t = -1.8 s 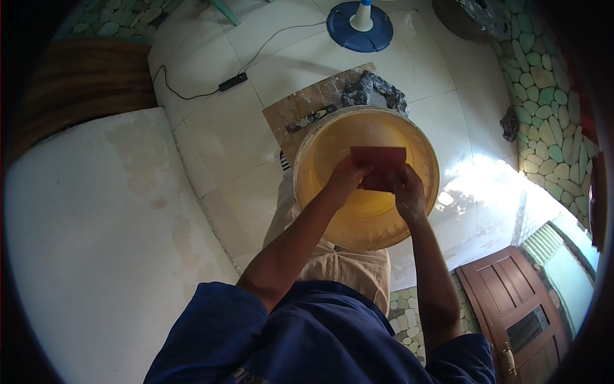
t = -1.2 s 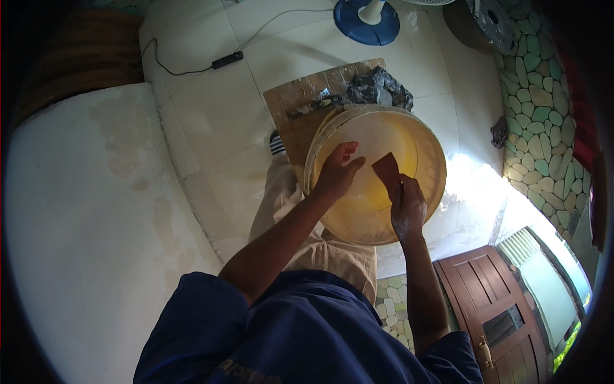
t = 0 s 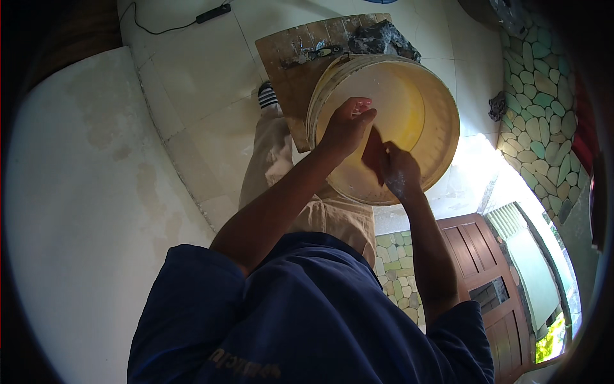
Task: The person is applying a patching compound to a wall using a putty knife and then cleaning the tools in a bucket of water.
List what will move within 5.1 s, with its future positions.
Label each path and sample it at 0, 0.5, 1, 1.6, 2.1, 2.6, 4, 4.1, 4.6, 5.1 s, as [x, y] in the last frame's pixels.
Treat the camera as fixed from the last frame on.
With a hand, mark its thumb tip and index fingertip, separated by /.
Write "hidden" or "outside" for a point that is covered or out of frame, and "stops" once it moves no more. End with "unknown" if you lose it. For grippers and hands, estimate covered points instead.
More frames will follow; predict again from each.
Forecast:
flat dark red plastic scraper: [374, 154] [394, 132] [397, 125] [309, 61] [305, 96] [313, 82] [305, 79] stops
red rectangular plastic tub: hidden hidden hidden hidden hidden hidden [431, 129] [422, 127] [413, 128] [408, 126]
left hand: [373, 111]/[369, 103] [370, 113]/[364, 107] [375, 117]/[364, 111] [293, 75]/[292, 70] [296, 100]/[296, 94] [309, 88]/[293, 68] [383, 115]/[373, 94] [386, 126]/[371, 100] [408, 137]/[375, 88] [407, 126]/[375, 77]
right hand: [384, 150]/[385, 148] [405, 137]/[403, 138] [411, 134]/[408, 136] [433, 142]/[423, 134] [377, 119]/[397, 108] [384, 116]/[386, 119] [440, 145]/[454, 116] [439, 149]/[462, 127] [417, 161]/[434, 151] [416, 146]/[430, 121]

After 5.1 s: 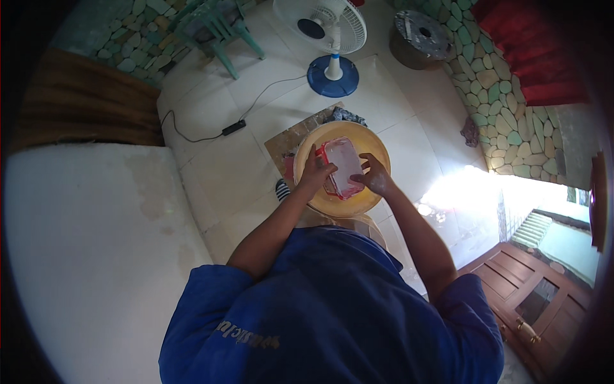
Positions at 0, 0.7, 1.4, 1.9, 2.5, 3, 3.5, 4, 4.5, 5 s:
red rectangular plastic tub: [342, 168] [347, 177] [348, 177] [346, 180] [334, 186] [327, 185] [322, 194] [321, 192] [302, 218] [351, 186]
left hand: [334, 166]/[314, 147] [343, 176]/[317, 152] [341, 173]/[319, 155] [343, 176]/[322, 160] [325, 181]/[311, 174] [317, 185]/[306, 172] [309, 193]/[303, 176] [307, 190]/[301, 175] [293, 221]/[286, 205] [330, 184]/[321, 173]
right hand: [352, 178]/[361, 160] [352, 164]/[354, 162] [348, 156]/[351, 149] [349, 157]/[350, 150] [355, 152]/[352, 153] [335, 168]/[339, 169] [343, 152]/[339, 153] [352, 138]/[350, 137] [343, 175]/[342, 169] [372, 148]/[365, 151]

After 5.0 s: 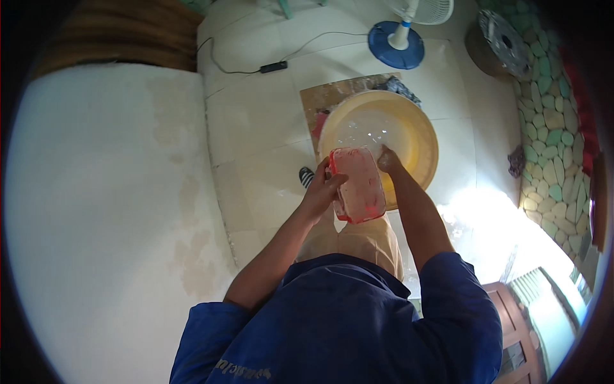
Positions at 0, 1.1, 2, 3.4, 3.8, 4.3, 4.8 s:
red rectangular plastic tub: [358, 184] [347, 188] [339, 182] [342, 165] [336, 162] [340, 157] [342, 150]
left hand: [336, 177]/[327, 160] [340, 166]/[341, 170] [337, 162]/[335, 161] [332, 157]/[327, 156] [328, 158]/[324, 155] [336, 143]/[334, 145] [353, 144]/[340, 139]
right hand: [385, 142]/[378, 143] [355, 156]/[356, 156] [354, 157]/[355, 161] [341, 160]/[346, 159] [338, 158]/[348, 161] [350, 154]/[353, 155] [350, 152]/[351, 147]

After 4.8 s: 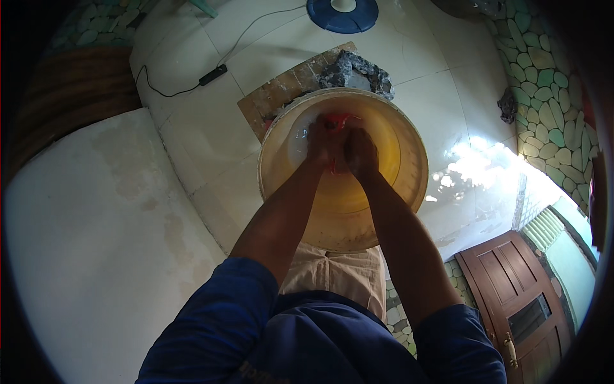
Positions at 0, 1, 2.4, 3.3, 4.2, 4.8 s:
red rectangular plastic tub: [339, 140] [353, 138] [331, 147] [328, 152] [335, 146] [345, 157]
left hand: [352, 130]/[334, 124] [348, 127]/[337, 125] [334, 131]/[317, 136] [331, 130]/[319, 130] [348, 153]/[314, 134] [332, 149]/[323, 149]
right hand: [349, 142]/[350, 133] [348, 145]/[345, 143] [322, 169]/[322, 168] [346, 144]/[341, 147] [356, 131]/[343, 138] [362, 139]/[366, 137]

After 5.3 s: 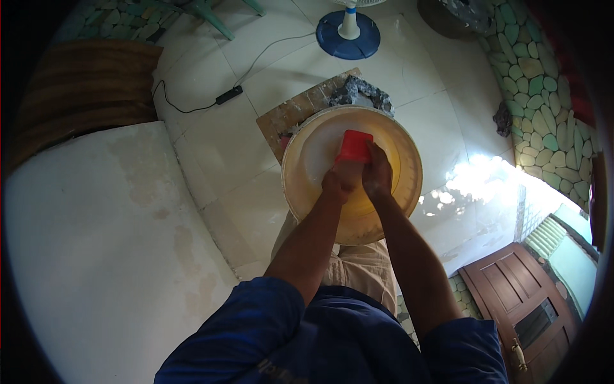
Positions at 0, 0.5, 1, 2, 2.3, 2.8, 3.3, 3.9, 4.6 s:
red rectangular plastic tub: [353, 156] [354, 154] [356, 158] [357, 176] [338, 170] [340, 174] [328, 189] [341, 189] [321, 185]
left hand: [327, 164]/[328, 161] [333, 155]/[344, 141] [320, 150]/[329, 143] [335, 152]/[360, 157] [333, 152]/[310, 159] [309, 160]/[328, 155] [279, 173]/[309, 153] [296, 179]/[324, 161] [264, 178]/[308, 134]
right hand: [361, 156]/[359, 136] [358, 186]/[355, 157] [372, 171]/[378, 164] [413, 150]/[416, 138] [427, 163]/[429, 150] [427, 186]/[420, 175] [363, 248]/[351, 202] [347, 262]/[334, 208] [332, 248]/[335, 186]

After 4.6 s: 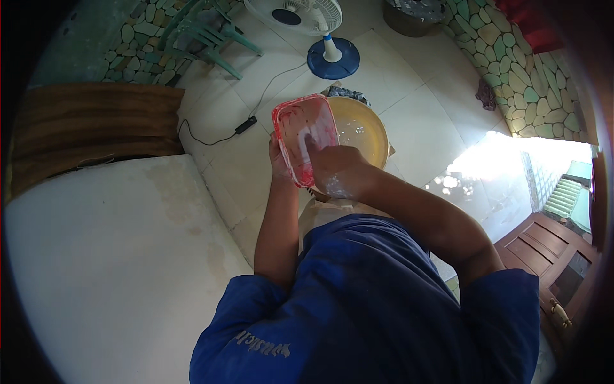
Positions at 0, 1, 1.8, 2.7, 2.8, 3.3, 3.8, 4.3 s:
right hand: [319, 175]/[314, 137] [297, 157]/[292, 135] [308, 170]/[305, 148] [314, 185]/[317, 179] [312, 185]/[314, 180] [308, 178]/[301, 161] [317, 185]/[319, 181] [306, 166]/[297, 144]

